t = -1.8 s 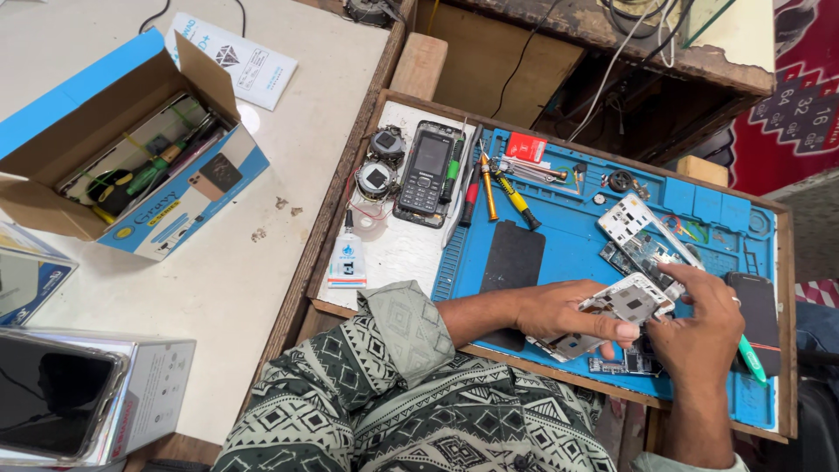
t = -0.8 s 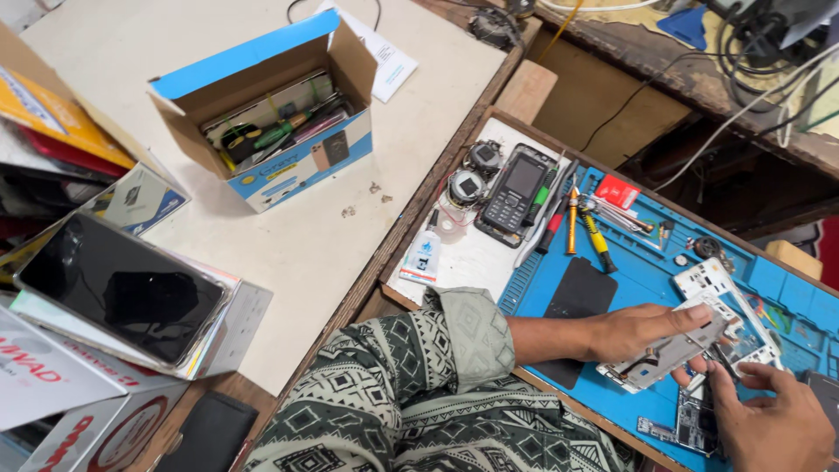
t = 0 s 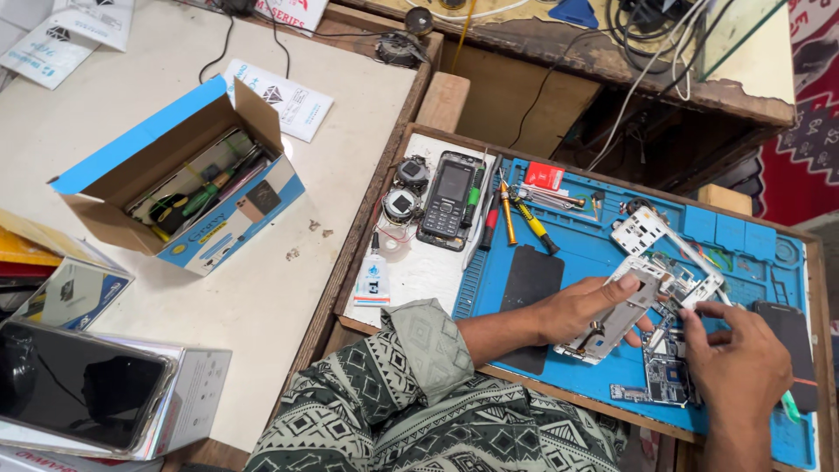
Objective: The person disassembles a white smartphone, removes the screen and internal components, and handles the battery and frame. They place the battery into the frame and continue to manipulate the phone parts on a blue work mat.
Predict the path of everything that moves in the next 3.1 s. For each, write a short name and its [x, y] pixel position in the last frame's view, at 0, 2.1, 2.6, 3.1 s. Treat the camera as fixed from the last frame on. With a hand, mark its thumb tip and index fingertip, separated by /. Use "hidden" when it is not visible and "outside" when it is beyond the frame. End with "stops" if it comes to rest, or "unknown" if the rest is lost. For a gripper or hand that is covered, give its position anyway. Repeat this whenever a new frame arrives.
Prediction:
white phone screen assembly: [616, 312] [620, 308] [636, 325] [627, 314]
thin black cable: [223, 52] [214, 48] [283, 40] [358, 31]
left hand: [628, 277]/[655, 301] [290, 48]/[277, 34] unknown
right hand: [688, 314]/[703, 314] [596, 345]/[642, 280] [644, 306]/[624, 311] [635, 297]/[620, 298]

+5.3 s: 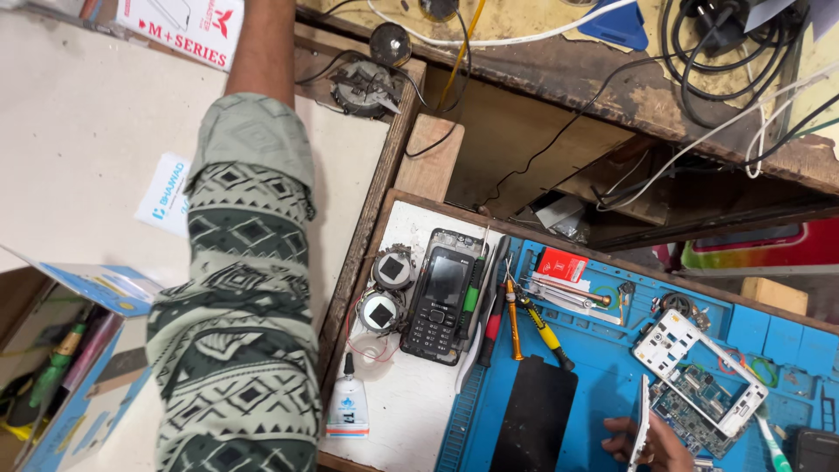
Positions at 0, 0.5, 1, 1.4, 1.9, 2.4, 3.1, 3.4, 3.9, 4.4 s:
white phone screen assembly: [641, 422] [643, 423] [624, 404] [624, 410] outside outside [541, 415] outside [685, 461] [668, 466]
white packet with diamond logo: [170, 194] [170, 194] [170, 194] [188, 254] [212, 230] [258, 224] stops
thin black cable: [325, 68] [311, 76] [299, 84] stops
right hand: [640, 426]/[635, 389] [644, 394]/[613, 378] [624, 375]/[590, 378] [630, 398]/[612, 375] outside/[687, 467] outside outside outside outside outside

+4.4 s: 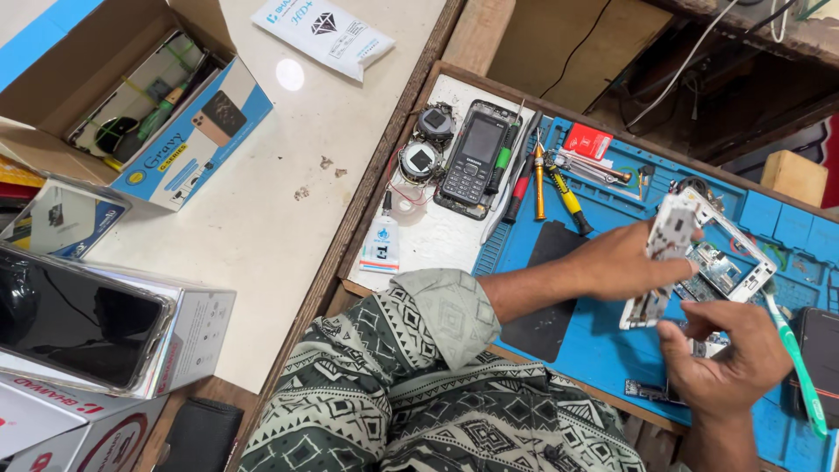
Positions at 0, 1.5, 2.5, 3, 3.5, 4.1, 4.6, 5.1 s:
white phone screen assembly: [662, 257] [658, 259] [644, 269] [656, 282] [652, 289] [655, 269] [651, 276] [651, 280]
left hand: [691, 270]/[695, 233] [669, 251]/[667, 232] [633, 219]/[687, 250] [643, 245]/[690, 271] [634, 304]/[657, 298] [654, 262]/[686, 272] [654, 261]/[680, 279] [652, 283]/[675, 282]
right hand: [651, 317]/[689, 307] [630, 320]/[663, 282] [621, 303]/[656, 285] [644, 293]/[756, 265] [660, 287]/[738, 246] [629, 318]/[739, 241] [637, 301]/[722, 240] [652, 287]/[695, 244]

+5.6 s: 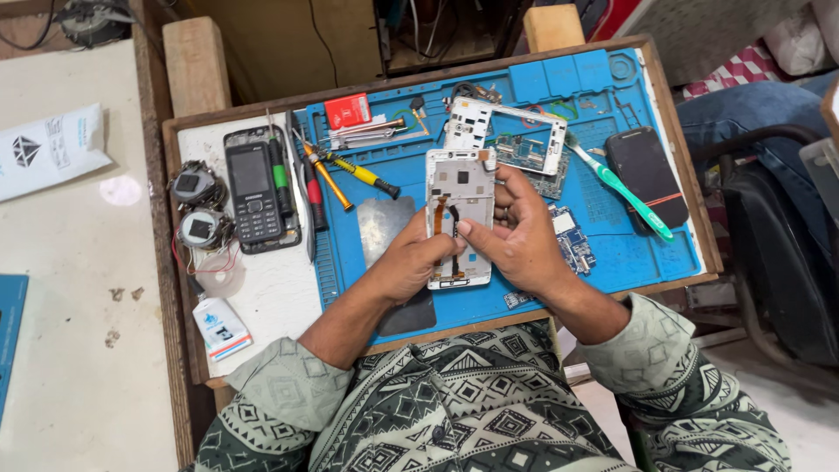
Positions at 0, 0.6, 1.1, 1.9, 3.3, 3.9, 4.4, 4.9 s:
white phone screen assembly: [460, 219] [433, 196] [437, 207] [457, 223] [480, 237] stops
left hand: [456, 243]/[472, 211] [438, 220]/[450, 187] [441, 231]/[473, 191] [470, 248]/[487, 210] [479, 255]/[502, 229] [479, 239]/[501, 240] [477, 234]/[484, 248] [470, 225]/[472, 254]
right hand: [464, 224]/[478, 169] [461, 253]/[481, 163] [453, 259]/[475, 162] [473, 242]/[471, 204] [477, 229]/[497, 170] [477, 225]/[491, 168] [484, 223]/[490, 174] [479, 223]/[487, 175]

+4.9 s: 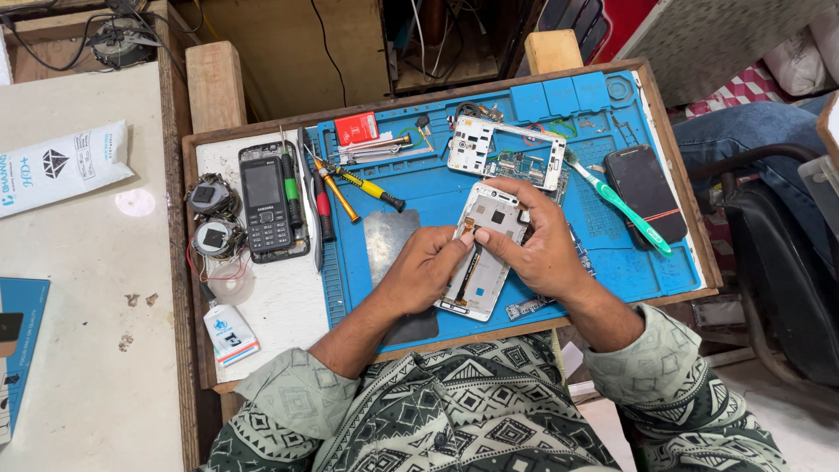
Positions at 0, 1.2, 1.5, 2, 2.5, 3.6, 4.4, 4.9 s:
white phone screen assembly: [482, 252] [483, 248] [487, 246] [485, 247] [412, 191] [410, 204] [421, 221] [424, 219]
white plastic phone frame: [506, 152] [506, 152] [506, 152] [506, 152] [506, 152] [488, 153] [437, 210] [442, 210]
left hand: [469, 237]/[472, 264] [470, 235]/[479, 254] [472, 238]/[486, 250] [475, 241]/[487, 248] [412, 196]/[418, 186] [429, 209]/[421, 190] [417, 209]/[428, 188] [425, 217]/[440, 200]
right hand: [478, 235]/[485, 188] [476, 239]/[483, 187] [480, 242]/[485, 190] [487, 240]/[498, 174] [554, 178]/[570, 138] [544, 183]/[532, 184] [490, 223]/[484, 212] [452, 287]/[462, 213]

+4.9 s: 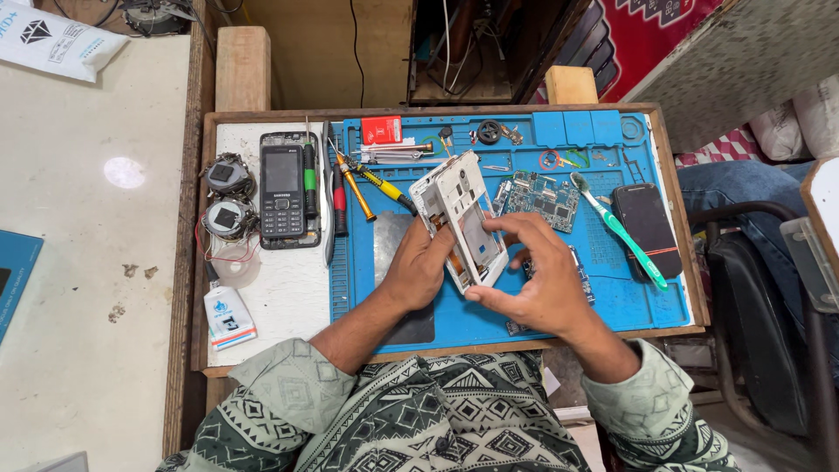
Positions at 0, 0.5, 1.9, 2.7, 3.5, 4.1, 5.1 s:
white phone screen assembly: [447, 226] [450, 225] [445, 218] [452, 220] [454, 220] [472, 242] [471, 243]
white plastic phone frame: [469, 219] [521, 193] [486, 221] [457, 213] [457, 215] [476, 237] [476, 239]
left hand: [450, 224]/[464, 209] [446, 219]/[470, 205] [445, 212]/[452, 196] [453, 222]/[466, 201] [459, 227]/[465, 211] [474, 252]/[483, 230] [468, 238]/[484, 224]
right hand: [471, 295]/[489, 225] [507, 264]/[538, 189] [492, 292]/[520, 196] [461, 281]/[498, 197] [467, 270]/[496, 202] [492, 258]/[468, 235] [486, 256]/[481, 225]

